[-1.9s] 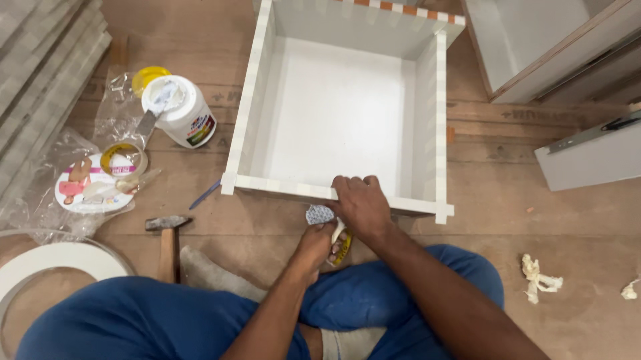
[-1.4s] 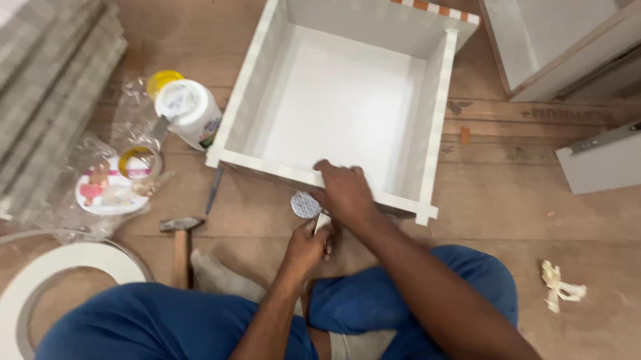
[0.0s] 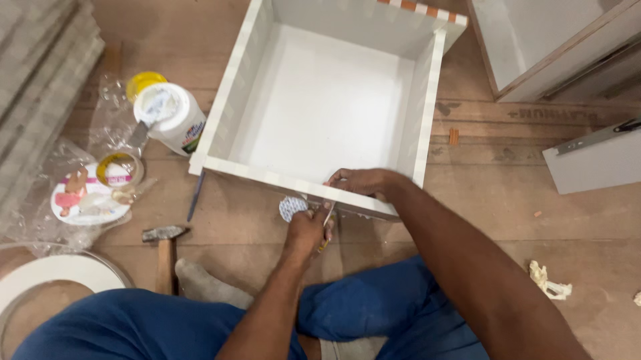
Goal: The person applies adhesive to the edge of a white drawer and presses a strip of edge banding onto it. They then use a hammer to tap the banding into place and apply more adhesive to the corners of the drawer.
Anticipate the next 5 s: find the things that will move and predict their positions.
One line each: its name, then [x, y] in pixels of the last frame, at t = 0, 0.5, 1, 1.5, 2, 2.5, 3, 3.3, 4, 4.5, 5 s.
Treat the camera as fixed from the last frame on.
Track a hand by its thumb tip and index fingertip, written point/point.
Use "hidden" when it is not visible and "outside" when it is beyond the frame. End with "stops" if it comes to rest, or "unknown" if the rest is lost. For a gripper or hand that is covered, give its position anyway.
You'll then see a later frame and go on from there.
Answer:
masking tape roll with yellow core: [324, 232] [329, 230] [342, 242] [370, 221] [368, 226] [354, 226] [352, 232] [357, 235] [355, 233] [372, 248] [380, 233]
left hand: [329, 204]/[330, 228] [330, 209]/[333, 225] [346, 229]/[346, 245] [373, 243]/[371, 237] [373, 235]/[379, 239] [357, 219]/[365, 228] [356, 211]/[359, 233] [358, 208]/[361, 225] [365, 246]/[370, 233] [379, 236]/[385, 253] [383, 227]/[391, 239]
right hand: [329, 190]/[331, 191] [330, 205]/[343, 194] [342, 203]/[345, 191] [376, 180]/[376, 184] [374, 211]/[369, 213] [362, 176]/[369, 178] [351, 200]/[352, 197] [363, 211]/[365, 195] [365, 209]/[357, 167] [396, 199]/[403, 200] [389, 191]/[394, 182]

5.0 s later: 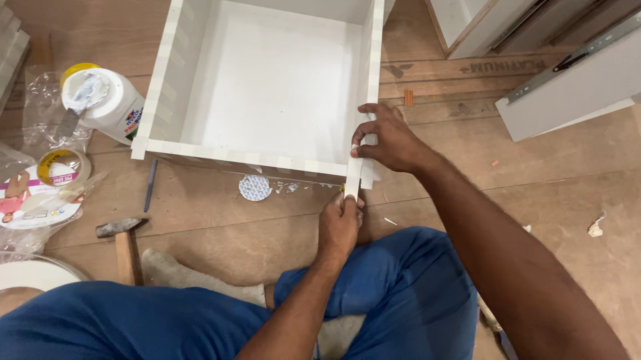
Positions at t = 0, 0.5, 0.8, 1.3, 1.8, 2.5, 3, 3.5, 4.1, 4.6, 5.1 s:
masking tape roll with yellow core: [350, 201] [351, 198] [353, 207] [351, 213] [338, 206] [339, 201] [337, 203] [338, 201] [305, 210] [298, 254] [298, 254]
left hand: [352, 195]/[361, 206] [355, 191]/[360, 206] [349, 186]/[362, 204] [351, 191]/[357, 207] [351, 216]/[358, 204] [341, 194]/[352, 207] [335, 184]/[345, 204] [343, 189]/[341, 198] [319, 203]/[303, 202] [287, 184]/[267, 170] [214, 156]/[220, 145]
right hand: [353, 157]/[357, 148] [354, 169]/[355, 165] [346, 178]/[360, 177] [359, 178]/[367, 174] [346, 187]/[345, 162] [338, 163]/[340, 160] [333, 170]/[348, 170] [336, 182]/[344, 159] [333, 182]/[337, 158] [345, 177]/[345, 157] [353, 177]/[350, 165]

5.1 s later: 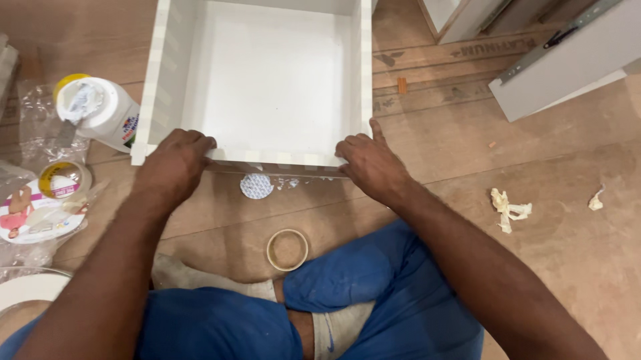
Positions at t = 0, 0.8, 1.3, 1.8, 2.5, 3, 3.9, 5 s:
hammer with wooden handle: [134, 257] [134, 257] [136, 254] [89, 239] [145, 283] [153, 279] [155, 277] [253, 276]
chisel with pale handle and blue blade: [513, 309] [513, 309] [513, 309] [547, 291] [458, 118] [436, 124] [422, 128] [462, 177]
clear plastic wrapper ring with red marks: hidden [490, 242] [506, 202] [509, 151] stops
left hand: [204, 159]/[210, 147] [117, 269]/[110, 270] [137, 266]/[128, 260] [122, 268]/[114, 263] [141, 299]/[140, 296] [151, 299]/[151, 295] [154, 299]/[157, 295] [245, 307]/[242, 253]
right hand: [344, 169]/[341, 158] [476, 241]/[491, 239] [532, 209]/[560, 195] [524, 254]/[530, 257] [416, 50]/[413, 67] [394, 68]/[396, 88] [392, 85]/[410, 91] [405, 141]/[403, 143]

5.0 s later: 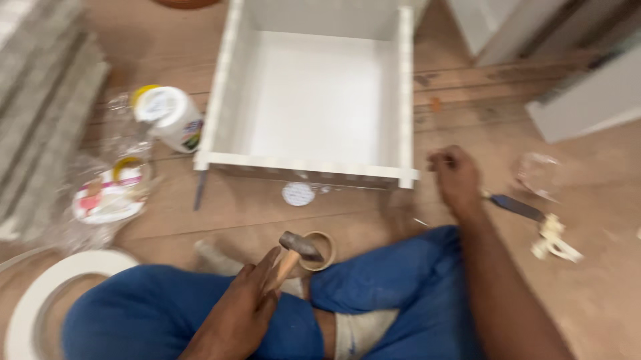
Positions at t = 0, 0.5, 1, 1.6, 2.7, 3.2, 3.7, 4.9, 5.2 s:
hammer with wooden handle: [286, 263] [315, 217] [316, 217] [326, 215] [302, 249] stops
left hand: [276, 296]/[276, 247] [304, 238]/[309, 206] [319, 225]/[313, 213] [333, 199]/[321, 205] [278, 162]/[273, 153] [247, 164]/[243, 152] [256, 173]/[250, 158] [208, 163]/[189, 157] [227, 157]/[196, 151]
right hand: [434, 154]/[433, 156] [407, 170]/[408, 173] [437, 164]/[441, 171] [442, 174]/[458, 158] [461, 124]/[467, 116] [379, 172]/[387, 137] [387, 174]/[385, 161] [304, 182]/[310, 158] [304, 182]/[311, 161]

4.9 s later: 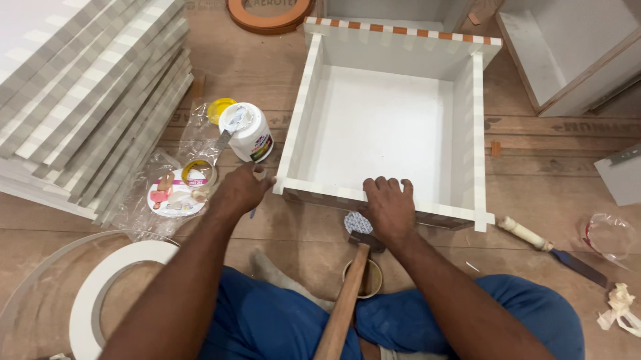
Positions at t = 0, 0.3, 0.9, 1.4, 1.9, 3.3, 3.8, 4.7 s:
chisel with pale handle and blue blade: [550, 249] [550, 249] [550, 249] [550, 249] [550, 249] [554, 251] [557, 236] [598, 166]
left hand: [274, 180]/[256, 171] [289, 176]/[259, 166] [251, 180]/[262, 161] [279, 158]/[282, 149] [292, 167]/[292, 164] [326, 199]/[316, 199] [361, 249]/[361, 250] [424, 221]/[409, 214]
right hand: [359, 210]/[369, 189] [360, 210]/[370, 192] [395, 194]/[408, 164] [483, 209]/[489, 199] [470, 205]/[483, 197] [532, 250]/[538, 235] [510, 208]/[518, 200] outside

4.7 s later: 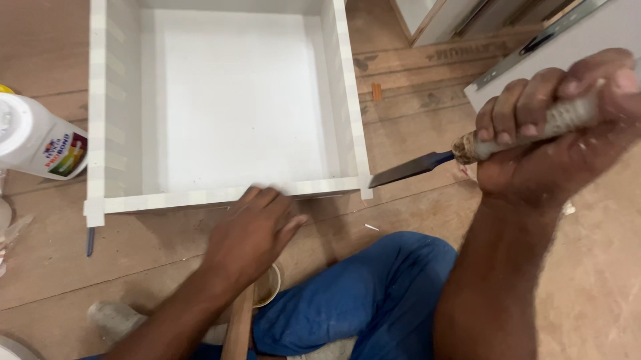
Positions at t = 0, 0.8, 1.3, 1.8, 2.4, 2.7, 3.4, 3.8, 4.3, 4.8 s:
chisel with pale handle and blue blade: [481, 146] [479, 128] [456, 135] [436, 158] [418, 151] [408, 137] [430, 198] outside outside outside
left hand: [305, 220]/[290, 210] [366, 179]/[370, 166] [353, 181]/[377, 162] [358, 187]/[372, 158] [357, 185]/[369, 157] [362, 187]/[366, 161] [249, 263]/[242, 261] [224, 262]/[210, 257] [111, 255]/[110, 230] [16, 202]/outside
right hand: [622, 94]/[558, 117] [471, 45]/[423, 78] [484, 70]/[444, 104] [526, 115]/[489, 146] [512, 111]/[450, 145] [482, 97]/[417, 133] [479, 109]/[494, 111] [526, 206]/[496, 209] outside [104, 226]/[71, 199]

